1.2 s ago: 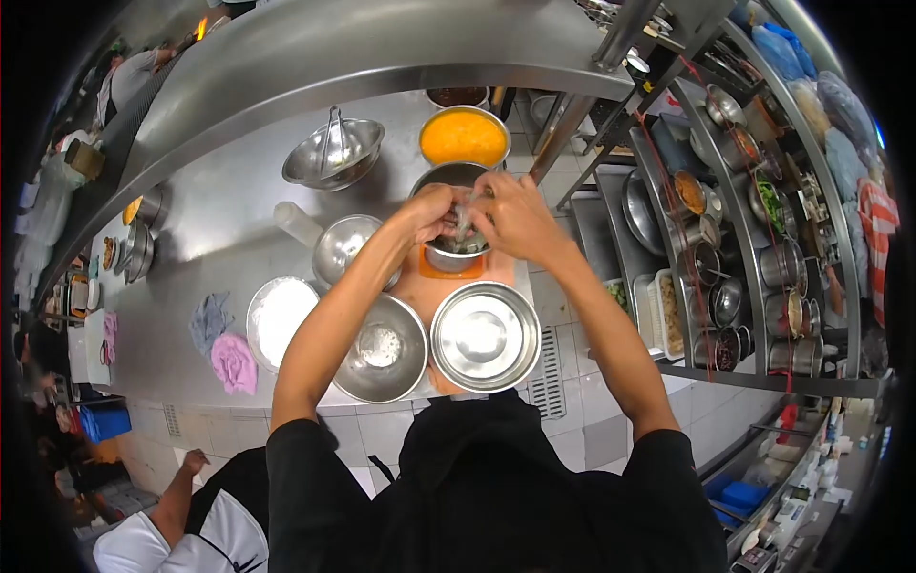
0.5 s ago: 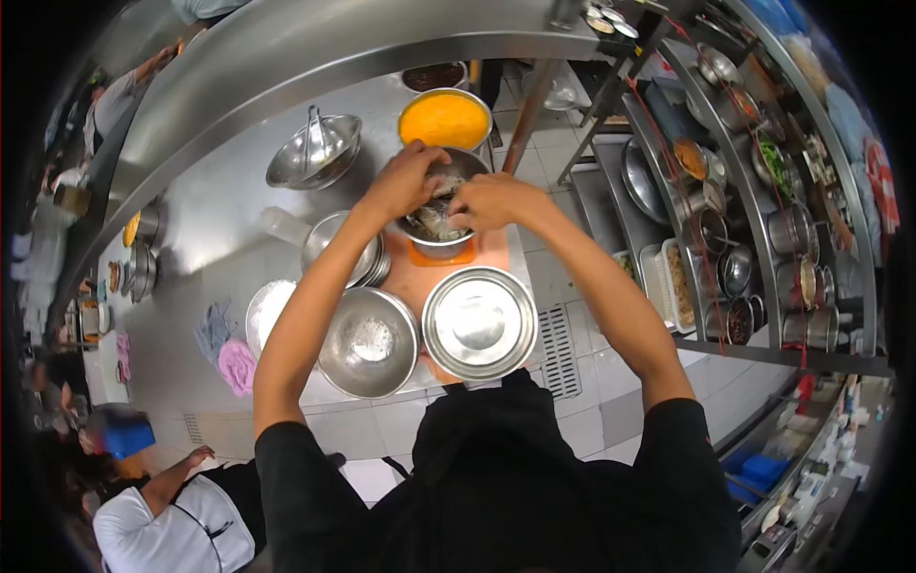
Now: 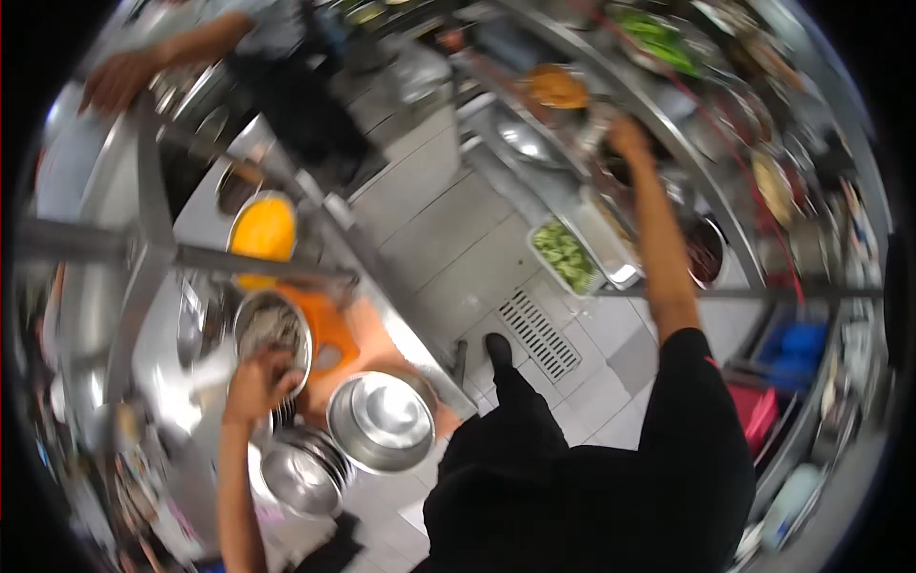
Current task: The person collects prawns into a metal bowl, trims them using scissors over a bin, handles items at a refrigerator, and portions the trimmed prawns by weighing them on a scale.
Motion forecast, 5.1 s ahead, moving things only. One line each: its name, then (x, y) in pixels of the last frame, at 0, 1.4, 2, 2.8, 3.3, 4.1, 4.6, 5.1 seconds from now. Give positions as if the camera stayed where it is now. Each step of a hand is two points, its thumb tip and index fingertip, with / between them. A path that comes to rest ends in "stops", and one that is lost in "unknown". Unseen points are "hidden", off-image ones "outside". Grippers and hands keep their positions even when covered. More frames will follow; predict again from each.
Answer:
raw grey prawn: hidden (257, 334) (250, 363) (239, 344) (598, 123) (605, 112) hidden hidden
left hand: (300, 377)/(288, 359) (243, 341)/(254, 323) (224, 317)/(254, 308) (221, 342)/(261, 331) (297, 345)/(269, 327) (246, 333)/(257, 341) (245, 336)/(264, 333) (245, 363)/(252, 344)
right hand: (611, 125)/(613, 129) (245, 329)/(247, 322) (251, 388)/(247, 378) (248, 355)/(230, 335) (611, 113)/(610, 113) (609, 125)/(611, 123) (250, 340)/(251, 329) (248, 341)/(256, 332)

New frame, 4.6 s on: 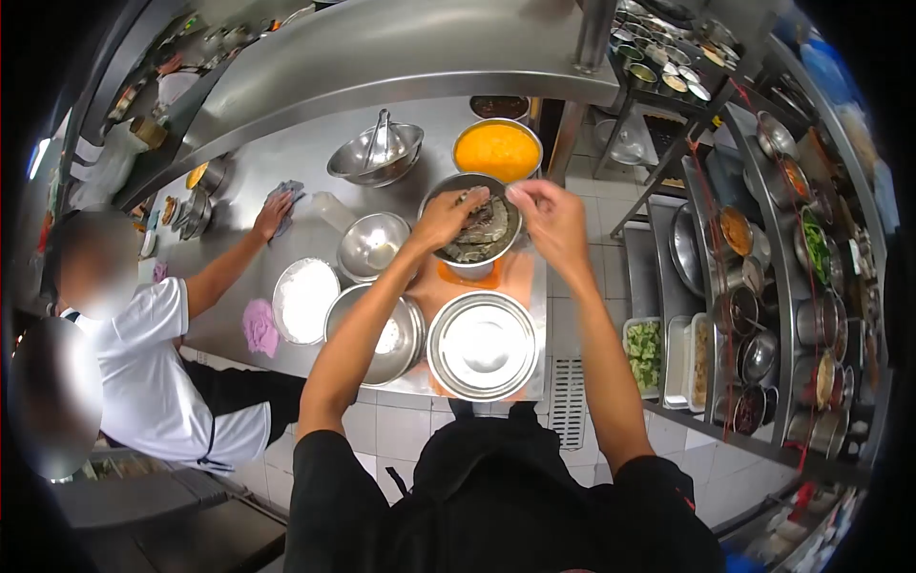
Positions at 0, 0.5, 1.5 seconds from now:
left hand: (480, 188)/(480, 203) (463, 203)/(466, 200) (436, 212)/(431, 196)
right hand: (514, 191)/(514, 187) (479, 193)/(486, 195) (480, 252)/(447, 202)

